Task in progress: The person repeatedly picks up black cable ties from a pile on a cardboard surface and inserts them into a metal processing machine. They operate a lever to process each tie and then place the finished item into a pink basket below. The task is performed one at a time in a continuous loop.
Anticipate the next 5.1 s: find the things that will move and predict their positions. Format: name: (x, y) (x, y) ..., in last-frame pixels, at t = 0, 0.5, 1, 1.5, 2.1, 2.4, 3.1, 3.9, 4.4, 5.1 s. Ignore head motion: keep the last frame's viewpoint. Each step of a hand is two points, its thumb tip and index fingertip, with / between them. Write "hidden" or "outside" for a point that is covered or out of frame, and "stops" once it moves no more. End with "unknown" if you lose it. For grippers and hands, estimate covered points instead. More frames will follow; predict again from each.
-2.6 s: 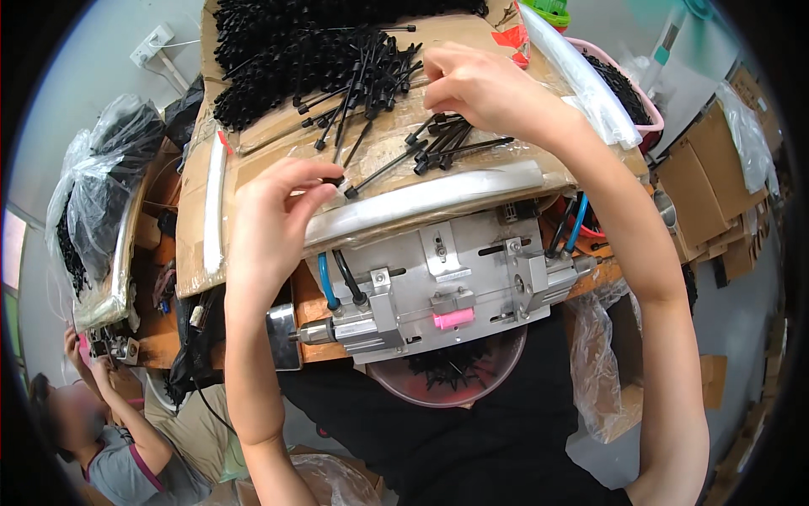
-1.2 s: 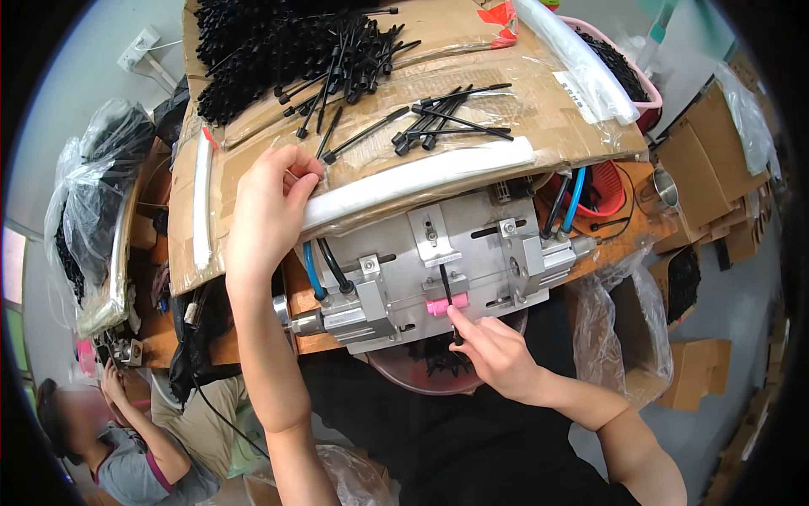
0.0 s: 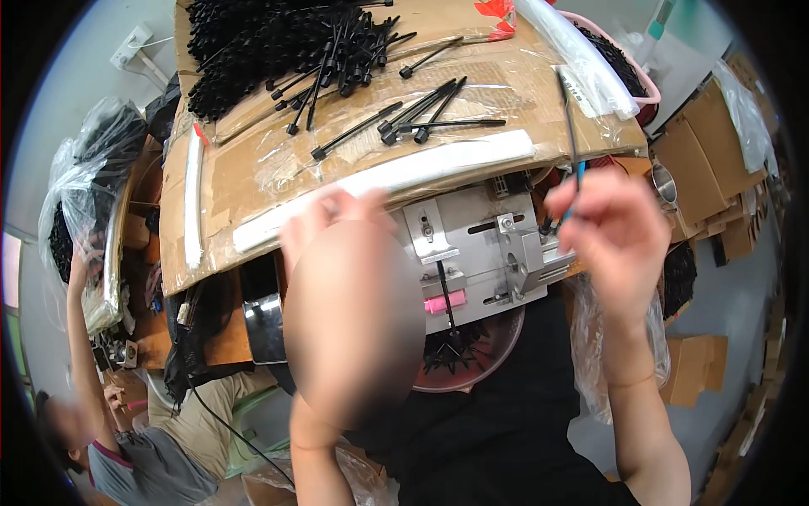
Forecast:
black cable tie: (569, 126) (446, 301) hidden hidden hidden hidden hidden hidden hidden hidden
black cable tie: (355, 130) (351, 150) (446, 283) (445, 290) (444, 299) hidden hidden hidden hidden hidden
black cable tie: (430, 57) (430, 57) (430, 64) (430, 70) (432, 14) (528, 29) (475, 298) hidden hidden hidden
black cable tie: (415, 106) (415, 106) (415, 106) (415, 106) (353, 116) (409, 280) (452, 307) hidden hidden hidden
black cable tie: (418, 114) (418, 114) (418, 114) (418, 114) (418, 114) (418, 114) (418, 114) (449, 281) (456, 311) hidden
black cable tie: (455, 124) (455, 124) (455, 124) (455, 124) (455, 124) (455, 124) (455, 124) (398, 111) (474, 297) hidden
black cable tie: (440, 110) (440, 110) (440, 110) (440, 110) (440, 110) (440, 110) (440, 110) (440, 97) (440, 90) (446, 289)
left hand: (371, 228)/(376, 193) (321, 206)/(324, 185) (447, 359)/(450, 306) (430, 327)/(450, 262) (338, 154)/(349, 132) (430, 356)/(419, 304) (401, 259)/(402, 199) (450, 355)/(455, 302) (431, 161)/(436, 114) (449, 361)/(448, 311)
right hand: (554, 234)/(574, 203) (454, 344)/(448, 304) (417, 109)/(433, 99) (460, 64)/(465, 60) (439, 30)/(435, 22) (559, 73)/(540, 59) (479, 347)/(478, 303) (402, 112)/(408, 95) (464, 353)/(474, 308) (477, 361)/(494, 306)

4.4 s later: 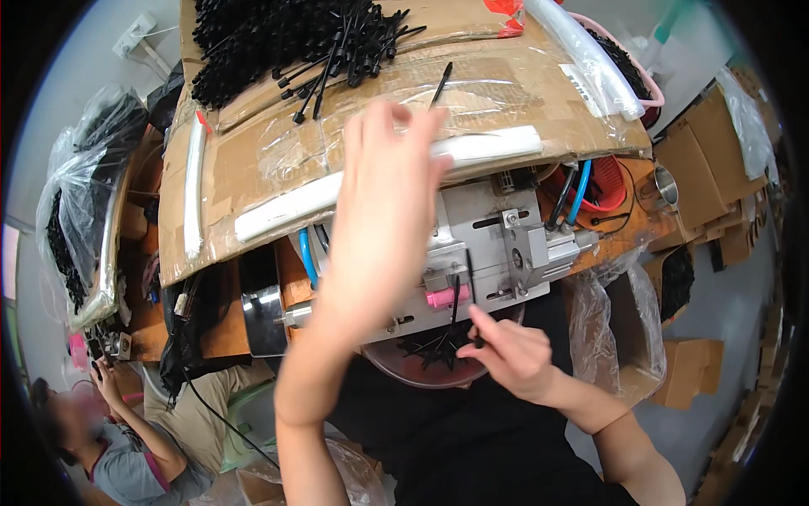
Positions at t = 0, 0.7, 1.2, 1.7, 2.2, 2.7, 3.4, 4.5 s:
black cable tie: (441, 86) (446, 283) (444, 277) (484, 349) (489, 374) hidden hidden hidden
left hand: (432, 157)/(438, 110) (447, 358)/(447, 307) (450, 349)/(448, 298) (485, 412)/(502, 395) (490, 432)/(496, 426) (443, 415)/(424, 388) (303, 112)/(309, 92) (297, 242)/(285, 217)
right hand: (462, 349)/(473, 305) (475, 358)/(493, 303) (491, 358)/(509, 299) (488, 375)/(475, 368) (490, 402)/(480, 395) (466, 385)/(471, 380) (401, 57)/(362, 59) (433, 113)/(429, 95)

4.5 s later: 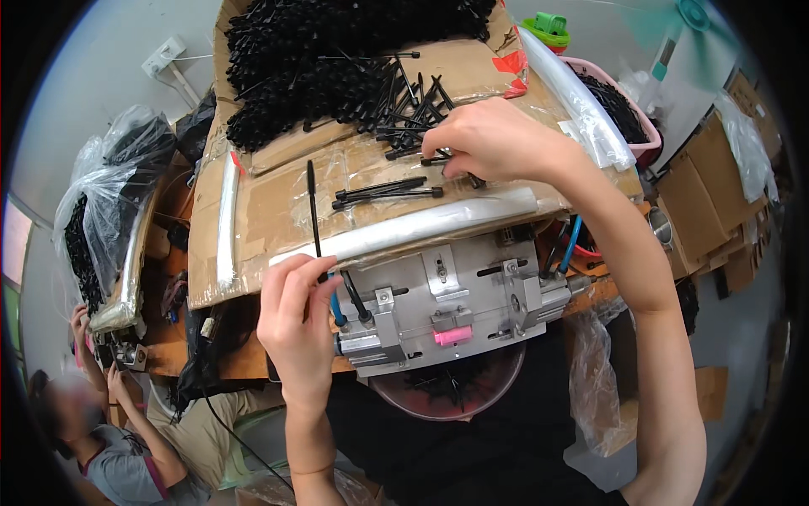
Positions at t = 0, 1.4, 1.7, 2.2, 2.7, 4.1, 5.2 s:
black cable tie: (313, 215) (452, 315) (459, 331) hidden hidden hidden hidden
black cable tie: (436, 161) (532, 81) (503, 82) (576, 144) (611, 192) (456, 332) hidden
black cable tie: (379, 195) (379, 195) (379, 195) (356, 247) (449, 314) hidden hidden
black cable tie: hidden hidden hidden hidden hidden (435, 180) (451, 313)
black cable tie: hidden hidden hidden hidden hidden (435, 169) (589, 186)
left hand: (329, 280)/(322, 259) (465, 368)/(457, 327) (443, 234)/(435, 199) (389, 308)/(383, 290) (459, 369)/(456, 329) (421, 205)/(412, 190) (464, 367)/(458, 329)
right hand: (451, 172)/(447, 156) (558, 45)/(535, 51) (536, 90)/(522, 84) (605, 173)/(588, 160) (612, 247)/(616, 227) (468, 187)/(466, 181) (609, 235)/(600, 216)

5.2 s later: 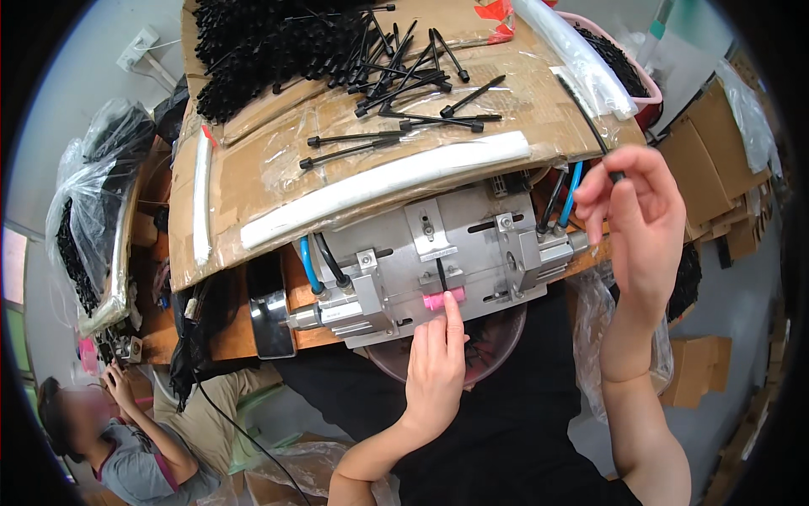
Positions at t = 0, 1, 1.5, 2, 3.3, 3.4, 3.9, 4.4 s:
black cable tie: (348, 152) (382, 251) (438, 277) hidden hidden hidden hidden hidden
black cable tie: (585, 120) (441, 306) hidden hidden hidden hidden hidden hidden
black cable tie: (473, 96) (473, 96) (515, 80) (442, 297) hidden hidden hidden hidden
black cable tie: (451, 120) (451, 120) (451, 120) (451, 120) (416, 123) (397, 131) (367, 149) (445, 278)
black cable tie: (432, 119) (432, 119) (432, 119) (432, 119) (443, 294) (446, 293) (444, 298) hidden
black cable tie: hidden hidden hidden hidden (456, 129) (456, 129) (419, 140) (554, 73)
left hand: (458, 334)/(448, 292) (387, 336)/(395, 282) (452, 343)/(451, 291) (299, 184)/(315, 170) (358, 143)/(367, 137) (345, 158)/(360, 149) (346, 200)/(353, 184) (451, 348)/(451, 297)
right hand: (613, 180)/(600, 159) (482, 196)/(472, 172) (521, 140)/(513, 98) (451, 339)/(446, 303) (449, 341)/(446, 301) (452, 342)/(445, 301) (441, 128)/(432, 116) (574, 124)/(560, 94)

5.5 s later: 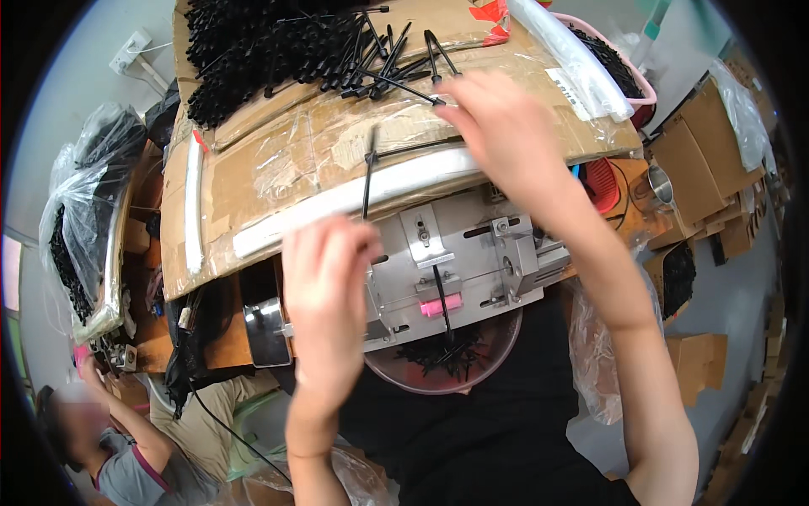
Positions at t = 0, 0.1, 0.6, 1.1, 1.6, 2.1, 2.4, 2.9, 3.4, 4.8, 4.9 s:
black cable tie: (368, 180) (383, 258) (428, 284) hidden hidden hidden hidden hidden hidden hidden hidden
black cable tie: (415, 147) (415, 147) (415, 147) (406, 144) (442, 290) (443, 305) hidden hidden hidden hidden hidden
black cable tie: (404, 87) (387, 85) (538, 154) (436, 300) hidden hidden hidden hidden hidden hidden hidden
black cable tie: (444, 54) (444, 54) (444, 54) (444, 54) (444, 42) (439, 46) (434, 73) (479, 13) (594, 131) hidden hidden
black cable tie: (431, 58) (431, 58) (431, 58) (431, 58) (431, 58) (431, 58) (431, 58) (431, 58) (431, 58) (467, 283) (468, 295)
black cable tie: hidden hidden (378, 93) (378, 93) (378, 93) (378, 93) (379, 105) (326, 235) (435, 282) hidden hidden
left hand: (360, 253)/(362, 226) (409, 331)/(401, 292) (445, 346)/(436, 301) (361, 184)/(372, 169) (448, 357)/(450, 311) (356, 178)/(370, 135) (330, 145)/(341, 131) (365, 319)/(362, 276) (444, 349)/(443, 298) (431, 324)/(429, 273) (398, 230)/(390, 185)
right hand: (444, 136)/(445, 122) (414, 92)/(419, 82) (519, 250)/(521, 218) (446, 347)/(440, 306) (457, 59)/(451, 43) (479, 65)/(465, 52) (440, 94)/(431, 88) (507, 21)/(470, 4) (585, 233)/(589, 205) (504, 303)/(495, 279) (478, 343)/(469, 310)

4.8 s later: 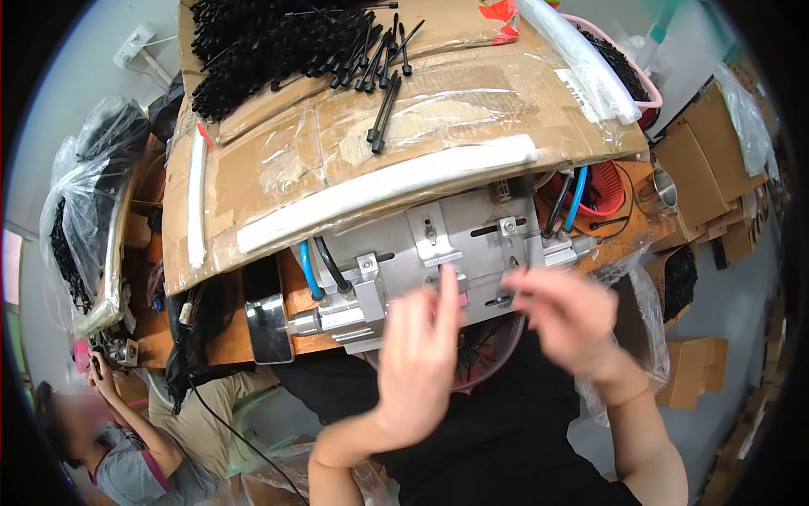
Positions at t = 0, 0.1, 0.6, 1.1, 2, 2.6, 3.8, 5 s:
black cable tie: (485, 277) (486, 290) (450, 301) hidden hidden hidden hidden hidden
black cable tie: (382, 108) (382, 108) (427, 137) (449, 279) hidden hidden hidden hidden
black cable tie: (387, 116) (387, 116) (387, 116) (387, 116) (347, 178) (441, 293) hidden hidden
black cable tie: hidden hidden hidden hidden hidden (377, 64) (458, 291) hidden
black cable tie: hidden hidden hidden hidden hidden hidden (458, 128) (430, 127)
black cable tie: hidden hidden hidden hidden hidden hidden (470, 65) (452, 296)
left hand: (444, 320)/(446, 267) (417, 221)/(412, 176) (396, 179)/(398, 162) (450, 347)/(452, 296) (303, 236)/(313, 221) (455, 361)/(452, 311) (360, 251)/(361, 165) (403, 171)/(415, 155)
right hand: (519, 301)/(513, 276) (489, 340)/(483, 306) (459, 356)/(458, 305) (509, 329)/(520, 279) (440, 85)/(412, 91) (375, 78)/(367, 74) (483, 319)/(465, 278) (455, 348)/(452, 305)

